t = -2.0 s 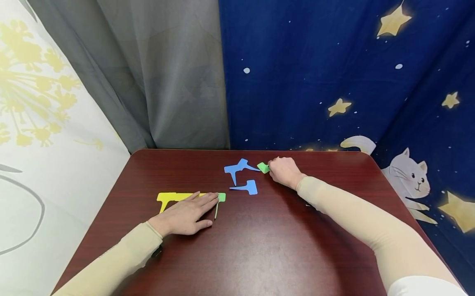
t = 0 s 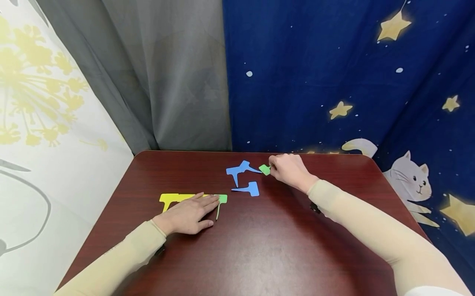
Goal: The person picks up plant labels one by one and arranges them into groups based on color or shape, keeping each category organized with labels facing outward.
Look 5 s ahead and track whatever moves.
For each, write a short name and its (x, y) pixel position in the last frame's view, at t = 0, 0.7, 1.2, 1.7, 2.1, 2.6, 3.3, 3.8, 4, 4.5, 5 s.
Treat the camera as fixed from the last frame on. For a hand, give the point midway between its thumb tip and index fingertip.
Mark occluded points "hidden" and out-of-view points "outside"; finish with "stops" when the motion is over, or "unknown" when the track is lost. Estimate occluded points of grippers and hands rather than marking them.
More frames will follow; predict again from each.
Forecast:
right hand: (269, 168) (259, 180) (246, 191) (239, 201) (236, 211) (234, 214) (232, 216) (233, 212) (234, 211) (254, 181) (269, 165)

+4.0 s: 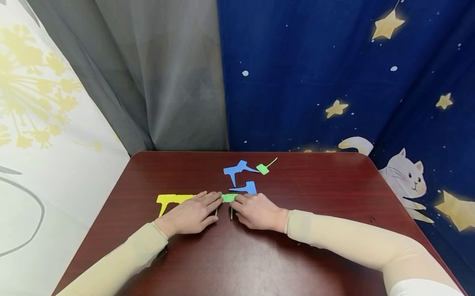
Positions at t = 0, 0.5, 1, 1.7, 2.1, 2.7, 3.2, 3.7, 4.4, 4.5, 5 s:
green plant label: (263, 168) (263, 168) (263, 168) (264, 168) (262, 168) (258, 168) (259, 166) (254, 164) (252, 188) (251, 191) (248, 200)
right hand: (231, 210) (251, 181) (266, 165) (273, 161) (274, 163) (270, 164) (269, 162) (263, 167) (257, 193) (255, 198) (251, 214)

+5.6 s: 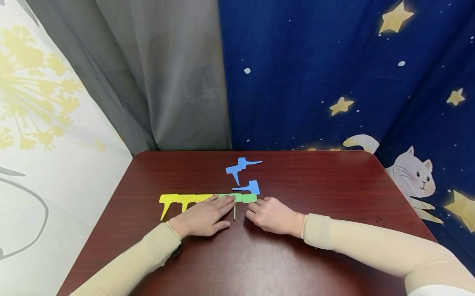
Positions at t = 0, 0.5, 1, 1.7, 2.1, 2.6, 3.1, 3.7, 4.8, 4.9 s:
blue plant label: (252, 187) (252, 187) (252, 187) (252, 187) (250, 187) (250, 187) (249, 179) (254, 173) (260, 188) (262, 189)
right hand: (252, 214) (250, 208) (251, 207) (240, 186) (237, 188) (237, 188) (242, 180) (248, 172) (257, 187) (259, 188)

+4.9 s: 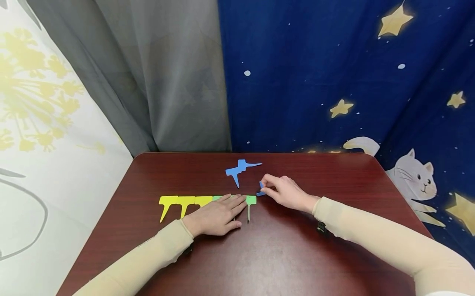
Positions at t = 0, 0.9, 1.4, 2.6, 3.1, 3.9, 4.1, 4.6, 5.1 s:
blue plant label: (262, 191) (264, 201) stops
blue plant label: (234, 173) (234, 173) (234, 173) (234, 173) (234, 173) (233, 171) (237, 171) (251, 176) (269, 184)
right hand: (259, 191) (264, 201) (265, 201) (242, 189) (236, 189) (241, 173) (245, 171) (260, 178) (280, 188)

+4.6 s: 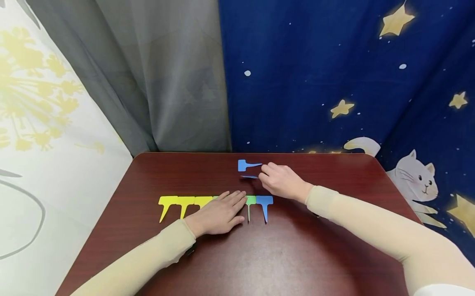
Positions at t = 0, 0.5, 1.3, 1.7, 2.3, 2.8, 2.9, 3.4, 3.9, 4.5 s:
blue plant label: (251, 177) (269, 185) (283, 196) (283, 199) stops
right hand: (260, 179) (280, 189) (292, 208) (290, 214) (280, 208) (279, 211) (279, 211) (277, 200) (265, 173) (256, 165)

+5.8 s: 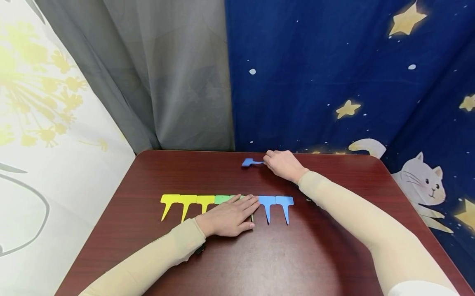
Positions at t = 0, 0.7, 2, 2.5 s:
blue plant label: (249, 162) (272, 164) (304, 198) (303, 202)
right hand: (262, 163) (276, 168) (304, 212) (304, 220)

